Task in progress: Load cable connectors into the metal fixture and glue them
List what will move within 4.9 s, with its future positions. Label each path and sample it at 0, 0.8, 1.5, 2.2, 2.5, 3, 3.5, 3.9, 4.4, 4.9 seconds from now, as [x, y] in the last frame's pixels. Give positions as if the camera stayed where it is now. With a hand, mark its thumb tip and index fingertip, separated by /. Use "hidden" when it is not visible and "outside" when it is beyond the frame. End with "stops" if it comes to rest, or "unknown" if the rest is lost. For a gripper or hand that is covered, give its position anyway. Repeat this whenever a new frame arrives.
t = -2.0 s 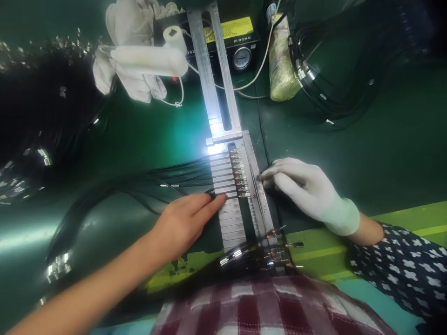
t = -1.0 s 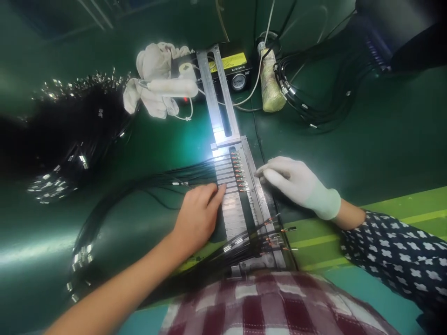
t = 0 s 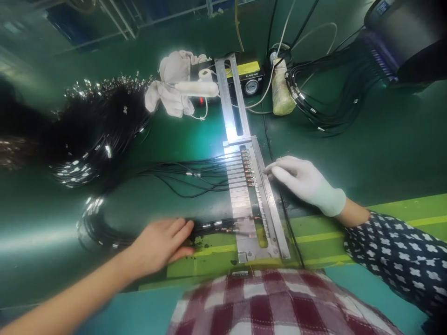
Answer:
black cable with connector: hidden [176, 222] [173, 210] [170, 209] [171, 210] [171, 211] [169, 214] stops
black cable with connector: hidden hidden hidden hidden hidden hidden hidden [180, 228] [179, 217] [179, 216]
left hand: [194, 245]/[194, 231] [225, 205]/[228, 206] [227, 194]/[239, 190] [228, 208]/[237, 194] [221, 208]/[235, 199] [224, 204]/[236, 196] [216, 204]/[235, 198] [219, 227]/[225, 226] [203, 227]/[210, 219] [211, 229]/[217, 219]
right hand: [273, 169]/[267, 178] [272, 169]/[266, 177] [271, 169]/[266, 175] [272, 169]/[266, 175] [272, 170]/[266, 175] [272, 172]/[265, 174] [276, 195]/[259, 193] stops

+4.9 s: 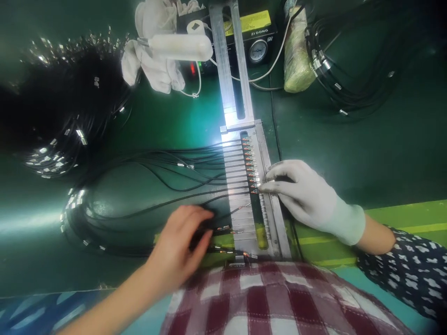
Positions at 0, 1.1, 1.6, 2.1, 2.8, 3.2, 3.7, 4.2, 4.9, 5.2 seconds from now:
black cable with connector: [164, 223] [178, 212] [183, 207] [161, 224] [168, 214] [168, 214] hidden hidden hidden hidden
black cable with connector: hidden hidden hidden hidden [168, 209] [172, 226] [176, 221] [169, 226] [171, 222] [171, 222]
left hand: [205, 229]/[212, 218] [223, 206]/[240, 199] [226, 207]/[239, 200] [214, 221]/[226, 210] [194, 206]/[195, 205] [233, 215]/[247, 208] [236, 210]/[248, 207] [222, 221]/[239, 205] [227, 218]/[241, 209] [224, 216]/[236, 210]

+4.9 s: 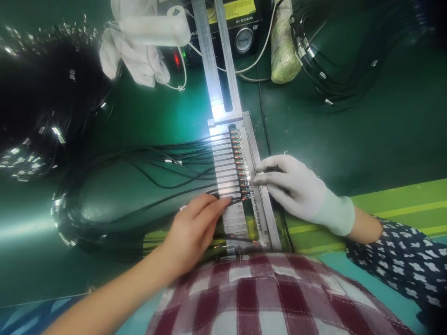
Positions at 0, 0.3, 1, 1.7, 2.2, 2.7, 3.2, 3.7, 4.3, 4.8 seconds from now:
black cable with connector: hidden hidden hidden [162, 246] [162, 239] [165, 230] [165, 226] [163, 227] hidden hidden
black cable with connector: hidden hidden hidden hidden hidden hidden hidden [161, 251] [166, 235] [165, 232]
left hand: [217, 212]/[230, 202] [214, 211]/[226, 204] [220, 214]/[233, 208] [214, 239]/[220, 237] [218, 228]/[227, 216] [219, 217]/[227, 211] [212, 221]/[228, 211] [210, 237]/[215, 234] [222, 225]/[230, 225] [215, 229]/[234, 218]

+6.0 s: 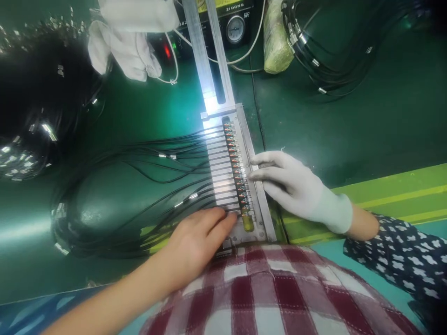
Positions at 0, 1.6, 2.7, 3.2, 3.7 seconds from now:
black cable with connector: [154, 248] [151, 269] [157, 246] hidden hidden
left hand: [220, 231]/[232, 220] [213, 238]/[226, 225] [206, 241]/[224, 228] unknown
right hand: [266, 183]/[250, 180] [264, 184]/[250, 181] [264, 181]/[251, 180] [268, 133]/[254, 134] outside

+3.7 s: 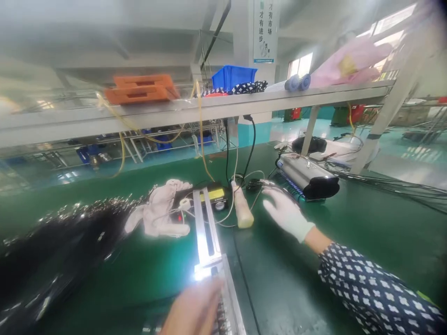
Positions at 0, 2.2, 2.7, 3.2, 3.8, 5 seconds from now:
glue dispenser pen: [235, 187] [308, 242] hidden hidden [277, 250] [284, 285]
tape-wrapped pen holder: [242, 209] [296, 299] [280, 253] [270, 223] stops
right hand: [261, 207]/[256, 202] [306, 237]/[286, 245] unknown

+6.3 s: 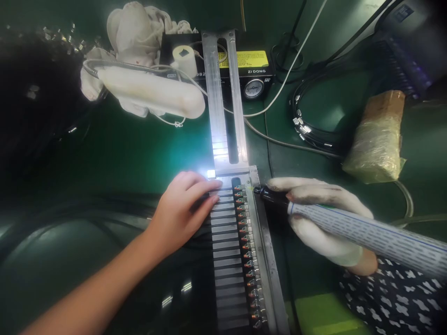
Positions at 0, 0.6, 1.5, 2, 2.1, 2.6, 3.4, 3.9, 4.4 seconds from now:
glue dispenser pen: [349, 229] [344, 228] [345, 229] [349, 228] [357, 238] [350, 245] [350, 248] [348, 243] [352, 263]
right hand: [280, 216]/[284, 201] [274, 219]/[277, 208] [274, 218]/[277, 208] [277, 218]/[280, 206] [282, 224]/[285, 211] [276, 227]/[275, 215] [281, 232]/[280, 220] [276, 228]/[278, 216] [282, 246]/[283, 233]

